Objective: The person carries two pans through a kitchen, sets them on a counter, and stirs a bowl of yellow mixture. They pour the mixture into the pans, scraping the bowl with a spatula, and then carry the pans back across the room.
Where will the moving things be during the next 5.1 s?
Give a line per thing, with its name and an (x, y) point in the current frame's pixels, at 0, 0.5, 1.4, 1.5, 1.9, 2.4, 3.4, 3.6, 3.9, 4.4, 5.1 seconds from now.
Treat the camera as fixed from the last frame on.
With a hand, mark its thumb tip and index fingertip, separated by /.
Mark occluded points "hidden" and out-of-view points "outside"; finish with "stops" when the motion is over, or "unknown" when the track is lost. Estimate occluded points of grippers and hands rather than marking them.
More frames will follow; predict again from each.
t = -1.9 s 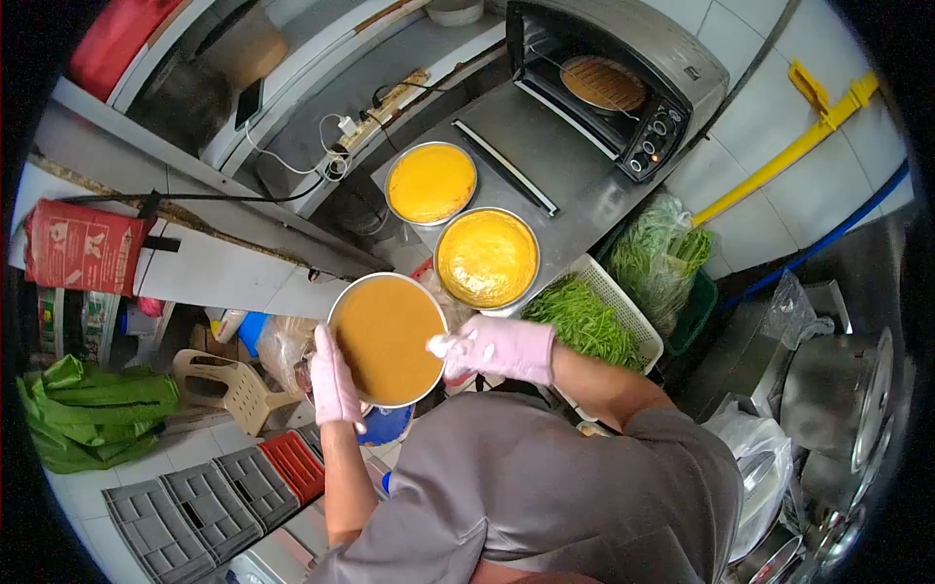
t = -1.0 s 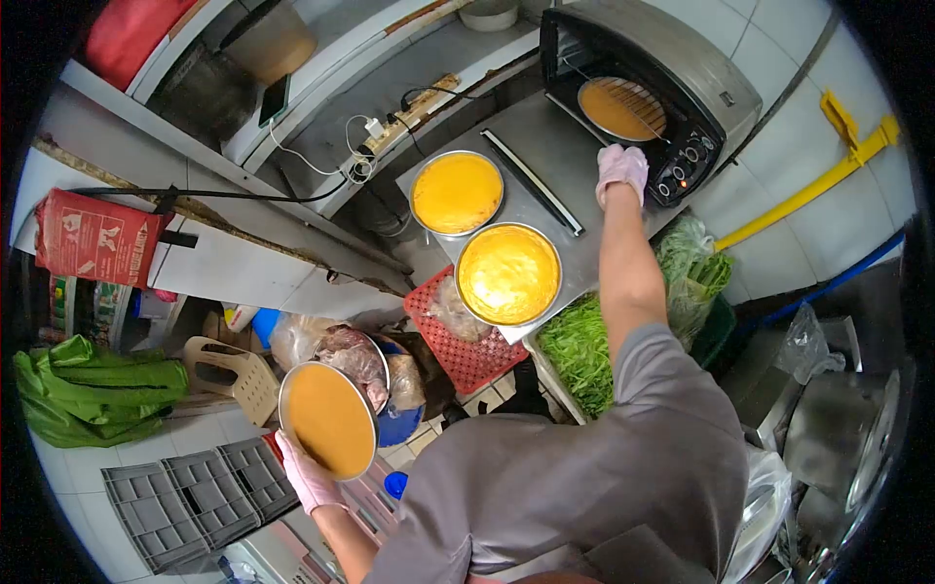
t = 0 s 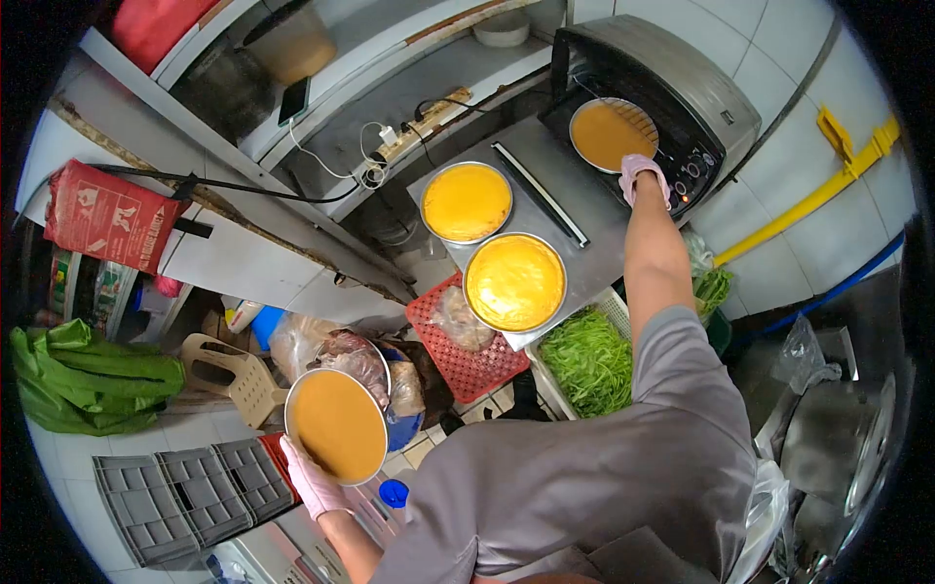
round metal pan of caramel-brown filling: (336, 426) (350, 423) (469, 450) (509, 483) outside outside hidden hidden hidden hidden hidden
round metal pan of caramel-brown filling: (612, 134) (620, 150) outside outside outside outside hidden hidden hidden hidden hidden
left hand: (283, 436)/(298, 417) (293, 425)/(314, 411) (436, 447)/(452, 424) (484, 489)/(500, 459) outside outside unknown
right hand: (621, 162)/(625, 172) (628, 162)/(629, 165) outside outside outside outside unknown

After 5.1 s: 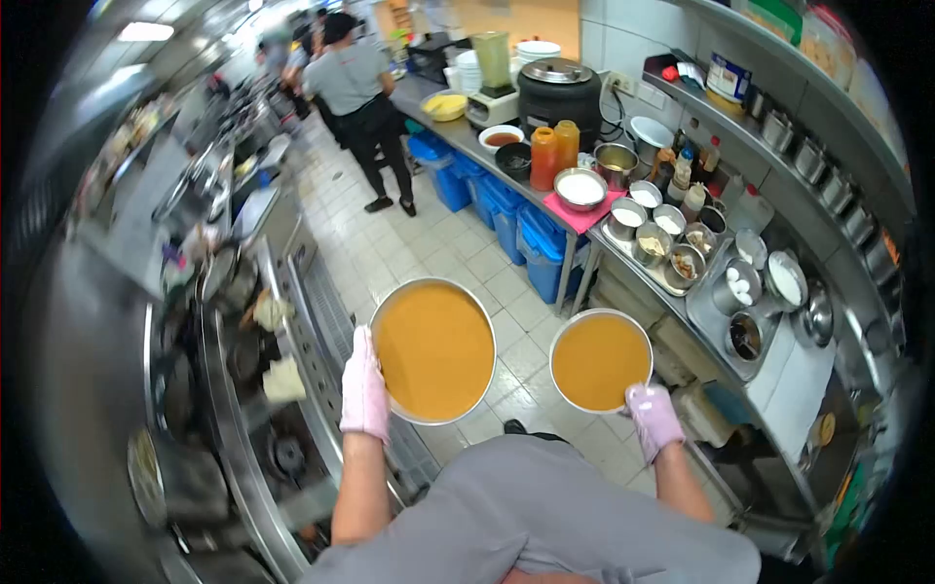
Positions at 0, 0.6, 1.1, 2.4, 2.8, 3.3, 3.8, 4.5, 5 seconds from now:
round metal pan of caramel-brown filling: (432, 350) (389, 132) (415, 75) (421, 95) (420, 97) stops
round metal pan of caramel-brown filling: (600, 361) (495, 192) (477, 145) (424, 139) (416, 156) (404, 135) (425, 111) stops
left hand: (362, 326)/(385, 336) (357, 119)/(361, 119) (393, 62)/(402, 73) (407, 88)/(409, 84) (407, 88)/(409, 86) (404, 82)/(406, 82) (389, 74)/(392, 77) (388, 61)/(393, 61) (362, 73)/(370, 76)
right hand: (632, 384)/(628, 402) (488, 184)/(488, 195) (467, 129)/(475, 137) (407, 138)/(407, 145) (403, 158)/(400, 163) (389, 136)/(390, 139) (403, 112)/(405, 115) (385, 77)/(395, 84) (462, 31)/(471, 27)

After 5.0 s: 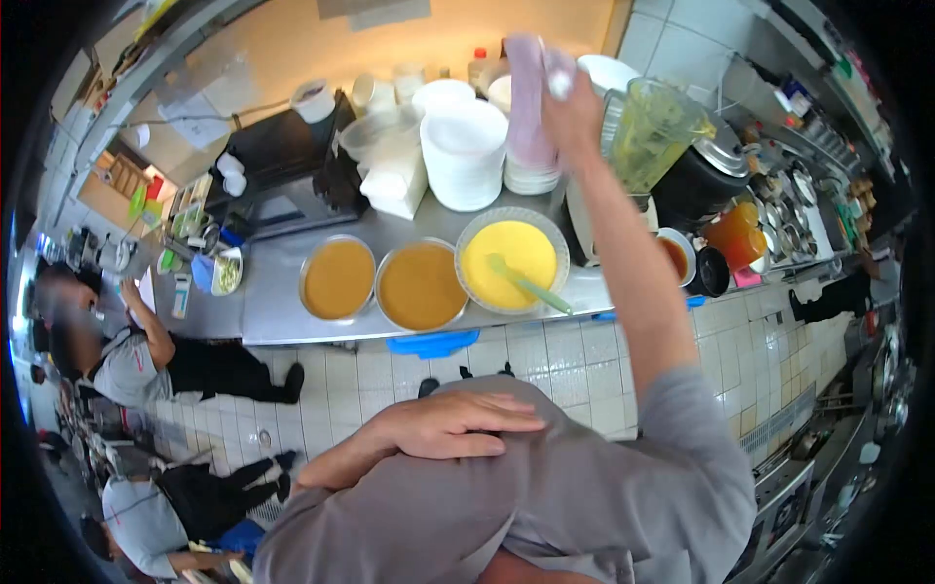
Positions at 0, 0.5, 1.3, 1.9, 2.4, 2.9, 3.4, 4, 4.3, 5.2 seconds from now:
round metal pan of caramel-brown filling: (337, 277) (337, 277) (337, 277) (337, 277) (337, 277) (337, 277) (337, 277) (359, 284) (397, 288) hidden
round metal pan of caramel-brown filling: (422, 286) (422, 286) (422, 286) (422, 286) (422, 286) (433, 283) (490, 266) (476, 267) stops
clear bowl of yellow mixture: (511, 260) (511, 260) (517, 261) (523, 270) (450, 320) (290, 354) (247, 335) (263, 331) (270, 329) (338, 303)
light green spatula: (529, 285) (529, 285) (535, 271) (570, 277) (513, 331) (326, 354) (281, 344) (305, 346) (315, 347) (373, 313)
left hand: (501, 451)/(541, 428) (449, 368)/(462, 362) (496, 279)/(502, 281) (482, 284)/(503, 272) (395, 358)/(421, 329) (260, 398)/(274, 368) (219, 374)/(236, 349) unknown
right hand: (541, 82)/(561, 65) (518, 371)/(489, 350) (561, 268)/(566, 262) (594, 278)/(593, 268) (541, 278)/(537, 269) (478, 279)/(485, 264) (539, 258)/(547, 250) (394, 287)/(405, 278) (439, 294)/(449, 286) (380, 310)/(382, 304)

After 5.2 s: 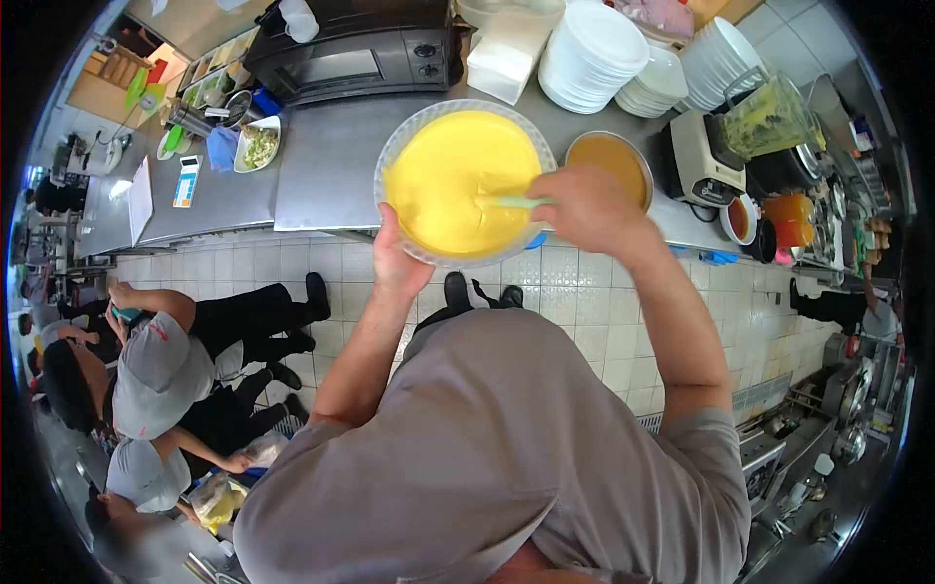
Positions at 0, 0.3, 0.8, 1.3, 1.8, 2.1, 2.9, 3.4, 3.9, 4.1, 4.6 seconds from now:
round metal pan of caramel-brown filling: (609, 171) (609, 171) (609, 171) (609, 171) (609, 171) (609, 171) (608, 189) (629, 193) stops
clear bowl of yellow mixture: (465, 182) (494, 199) (505, 189) (516, 180) (511, 164) (523, 173) (452, 165) (476, 171) (495, 168) (503, 167) (492, 157)
light green spatula: (511, 201) (542, 218) (597, 209) (552, 181) (562, 148) (555, 115) (464, 86) (490, 93) (550, 172) (548, 175) (529, 164)
left hand: (380, 198)/(429, 176) (402, 214)/(452, 191) unknown
right hand: (554, 202)/(551, 194) (583, 207)/(580, 203) (639, 213)/(639, 210) (602, 190)/(598, 184) (595, 159)/(585, 155) (589, 107)/(574, 91) (633, 222)/(646, 212) (553, 72)/(559, 50) (566, 163)/(562, 136) (590, 169)/(580, 151) (573, 154)/(565, 147)

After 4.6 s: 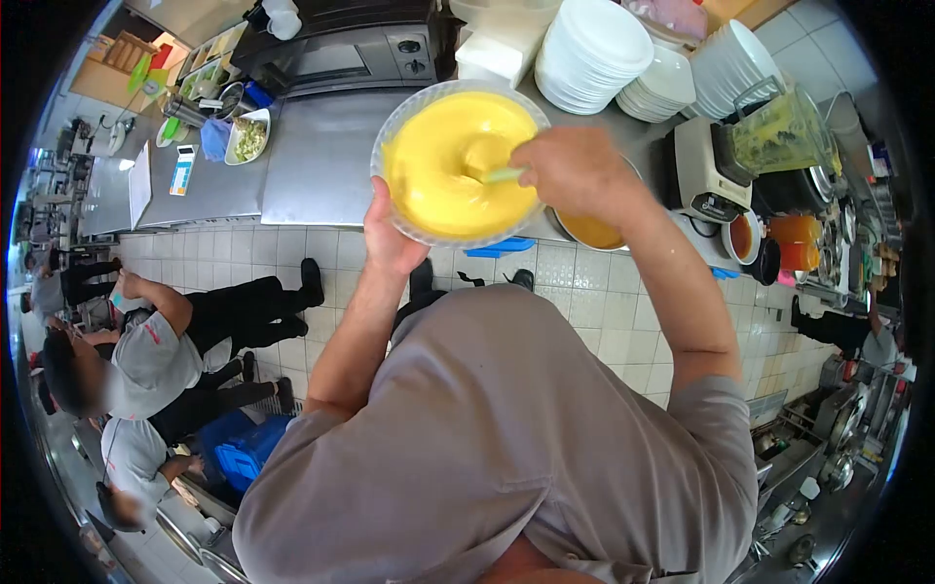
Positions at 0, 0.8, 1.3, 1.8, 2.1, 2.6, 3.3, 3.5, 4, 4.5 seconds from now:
clear bowl of yellow mixture: (462, 165) (477, 169) (492, 168) (497, 167) (490, 166) (479, 164) (479, 165) (476, 166) (477, 164) (465, 165)
light green spatula: (497, 175) (514, 184) (531, 180) (533, 178) (533, 188) (522, 188) (530, 141) (554, 151) (554, 157) (525, 181)
left hand: (370, 173)/(423, 154) (384, 170)/(438, 154) (401, 159)/(453, 148) (403, 160)/(457, 150) unknown
right hand: (545, 166)/(539, 157) (559, 161)/(559, 159) (577, 171)/(571, 166) (587, 166)/(577, 161) (575, 171)/(567, 166) (566, 168)/(555, 163) (573, 156)/(563, 149) (581, 147)/(574, 142) (583, 149)/(581, 143) (561, 153)/(556, 147)

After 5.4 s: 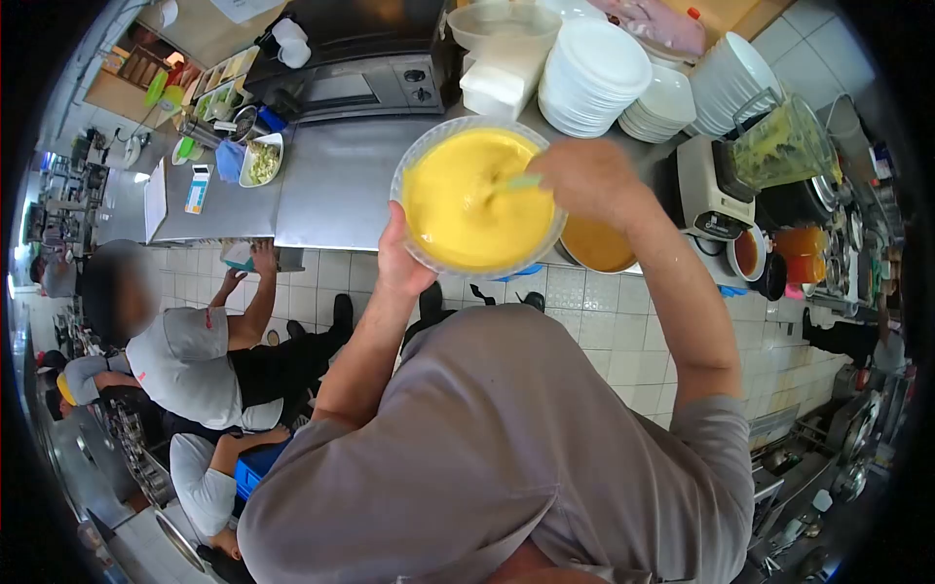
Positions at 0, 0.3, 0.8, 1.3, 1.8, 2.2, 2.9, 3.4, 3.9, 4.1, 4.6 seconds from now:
light green spatula: (516, 182) (513, 189) (506, 184) (525, 185) (562, 158) (528, 110) (479, 198) (539, 181) (533, 204) (516, 199) (513, 182)
right hand: (556, 182)/(556, 180) (557, 176)/(556, 174) (557, 188)/(547, 183) (593, 167)/(575, 162) (622, 141)/(614, 129) (566, 78)/(563, 81) (529, 180)/(531, 176) (591, 178)/(586, 165) (570, 187)/(566, 174) (560, 189)/(558, 180) (562, 177)/(558, 174)

